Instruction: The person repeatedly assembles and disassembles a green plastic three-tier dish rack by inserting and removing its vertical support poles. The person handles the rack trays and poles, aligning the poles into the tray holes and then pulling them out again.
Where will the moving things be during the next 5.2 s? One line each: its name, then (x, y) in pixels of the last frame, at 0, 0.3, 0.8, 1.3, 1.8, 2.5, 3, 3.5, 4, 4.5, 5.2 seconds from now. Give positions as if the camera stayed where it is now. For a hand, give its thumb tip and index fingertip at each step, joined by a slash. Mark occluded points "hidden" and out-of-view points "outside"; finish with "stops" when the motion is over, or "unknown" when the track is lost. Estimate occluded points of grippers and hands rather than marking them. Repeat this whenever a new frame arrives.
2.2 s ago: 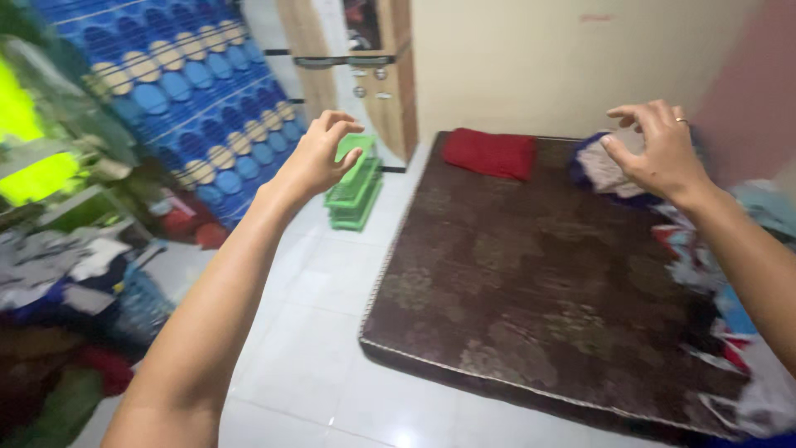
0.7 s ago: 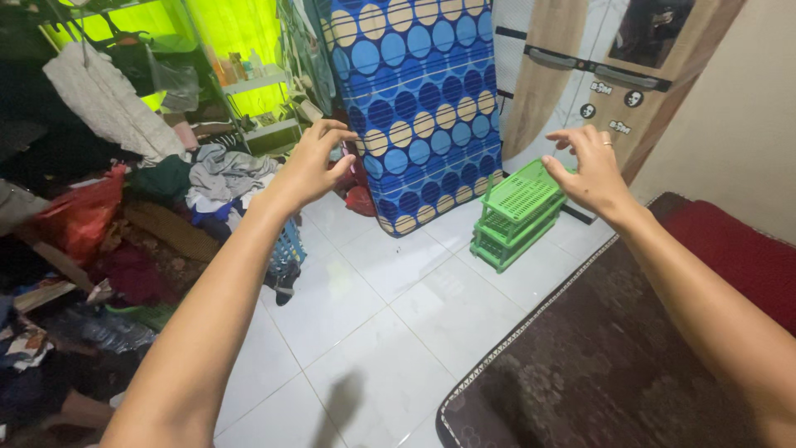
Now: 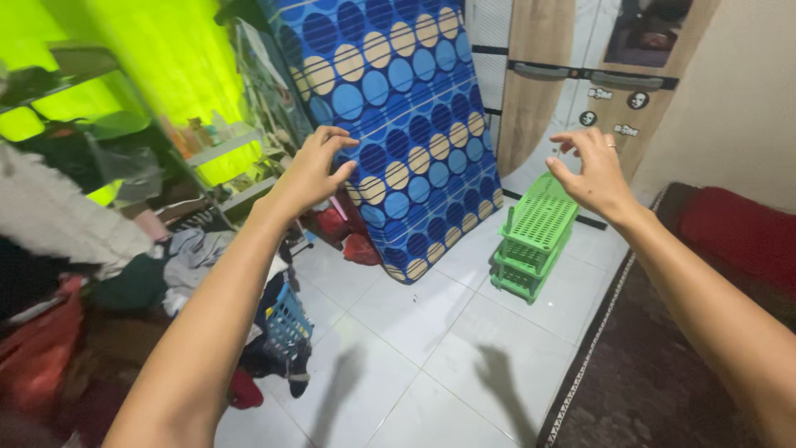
green plastic support pole: hidden hidden hidden (485, 193) (485, 193) (485, 193) (485, 193) (485, 193) (470, 175) stops
left hand: (353, 168)/(354, 144) (369, 138)/(371, 119) (421, 94)/(424, 81) (452, 77)/(457, 65) (472, 92)/(478, 82) (480, 160)/(489, 156) (478, 194)/(485, 187) (478, 203)/(486, 194) stops
right hand: (551, 165)/(554, 142) (529, 142)/(532, 124) (522, 105)/(527, 89) (528, 90)/(533, 80) (514, 111)/(520, 103) (505, 169)/(508, 164) (503, 190)/(506, 185) (497, 186)/(500, 183) (480, 176)/(482, 174) (477, 172)/(481, 181) (473, 173)/(481, 173)

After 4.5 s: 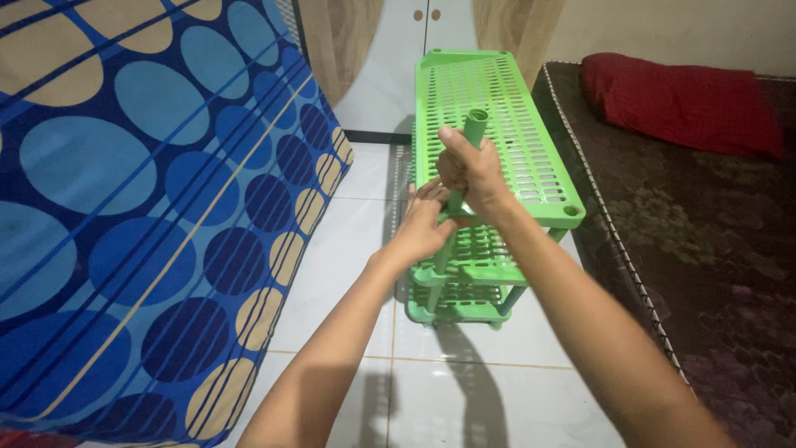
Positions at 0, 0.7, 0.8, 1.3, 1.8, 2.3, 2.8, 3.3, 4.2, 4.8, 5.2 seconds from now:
right hand: (447, 131)/(465, 160) (441, 142)/(463, 132) (435, 139)/(456, 138) (446, 125)/(471, 154) (445, 147)/(457, 139) (444, 131)/(460, 160) (450, 148)/(461, 138) (453, 131)/(461, 159) (448, 139)/(457, 144) (448, 153)/(461, 141) (447, 137)/(453, 153)

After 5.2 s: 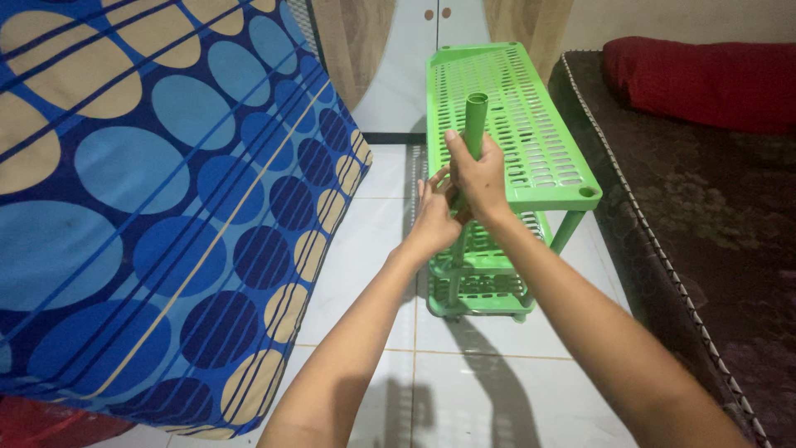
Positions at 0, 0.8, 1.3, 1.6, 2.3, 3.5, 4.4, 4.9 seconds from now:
green plastic support pole: (471, 146) (470, 145) (468, 145) (469, 149) (475, 145) (492, 100) (478, 87) outside
left hand: (469, 215)/(468, 183) (461, 214)/(463, 174) (471, 212)/(464, 179) (462, 211)/(466, 175) (478, 215)/(468, 184) (486, 210)/(483, 186) (477, 156)/(476, 146) outside
right hand: (450, 133)/(456, 149) (449, 133)/(458, 132) (445, 124)/(462, 150) (441, 151)/(460, 136) (451, 129)/(474, 156) (475, 80)/(491, 115) (499, 40)/(463, 81) outside

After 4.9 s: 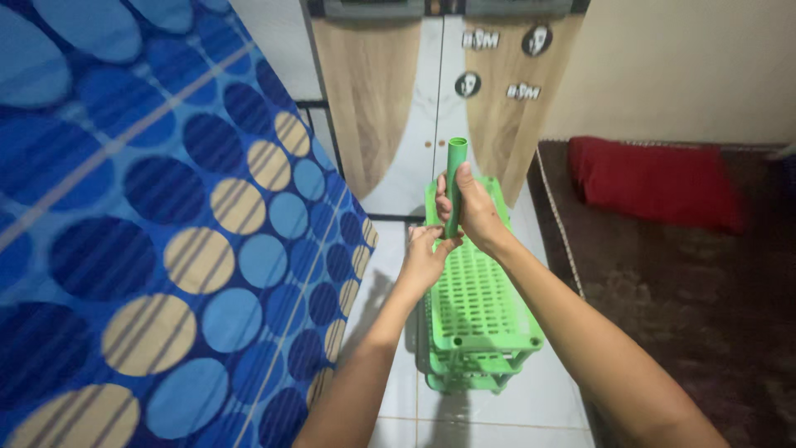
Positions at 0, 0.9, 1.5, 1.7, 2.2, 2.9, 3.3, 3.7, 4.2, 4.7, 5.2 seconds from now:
green plastic support pole: (454, 188) outside hidden hidden hidden hidden hidden hidden hidden hidden hidden
left hand: (458, 242)/(458, 234) (462, 99)/(481, 89) outside unknown
right hand: (467, 164)/(441, 193) outside unknown

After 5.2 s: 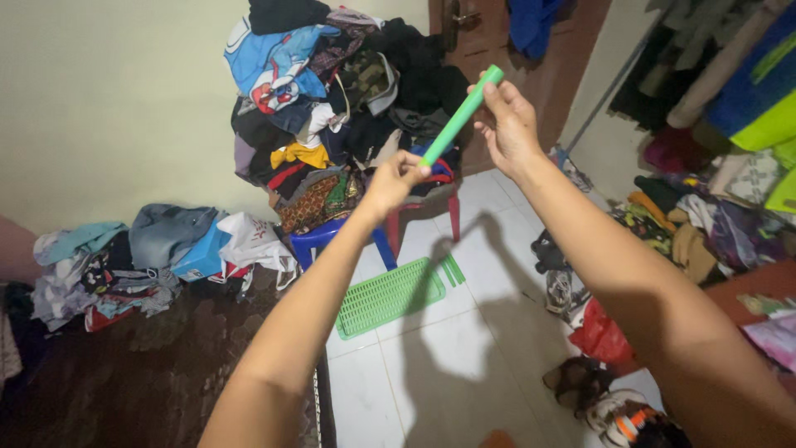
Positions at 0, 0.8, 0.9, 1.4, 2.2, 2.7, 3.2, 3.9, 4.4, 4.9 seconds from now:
green plastic support pole: (460, 118) (445, 36) (446, 46) (449, 160) (445, 268) (445, 295) (441, 299) (442, 301) (442, 300) (446, 283)
left hand: (428, 168)/(424, 163) (445, 97)/(448, 101) (445, 105)/(447, 109) (447, 192)/(445, 192) (444, 283)/(444, 282) (437, 299)/(437, 298) (437, 300)/(437, 296) (440, 298)/(439, 296) (436, 297)/(433, 294) (440, 292)/(436, 285)
right hand: (489, 87)/(483, 81) (445, 57)/(435, 61) (444, 68)/(435, 72) (449, 175)/(444, 178) (448, 274)/(446, 275) (447, 299)/(449, 294) (442, 307)/(445, 299) (442, 306)/(444, 297) (442, 300)/(444, 293) (445, 295)/(444, 288)

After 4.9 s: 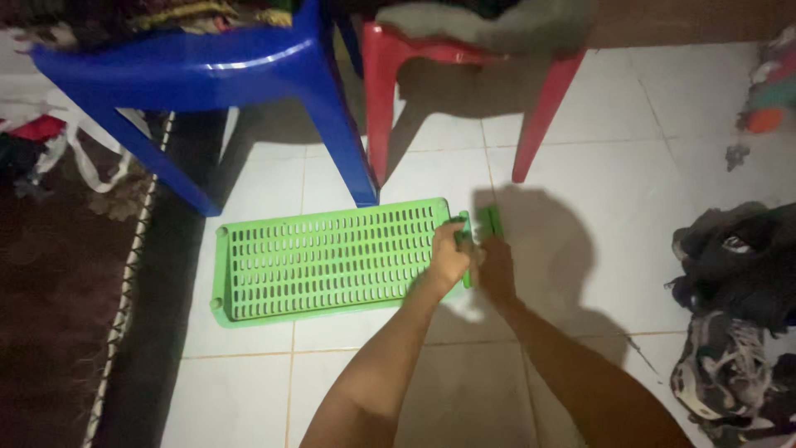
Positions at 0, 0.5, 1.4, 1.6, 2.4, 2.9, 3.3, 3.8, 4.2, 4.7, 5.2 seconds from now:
left hand: (465, 242)/(460, 223) (420, 201)/(408, 131) unknown
right hand: (475, 252)/(478, 235) (486, 178)/(500, 137) unknown

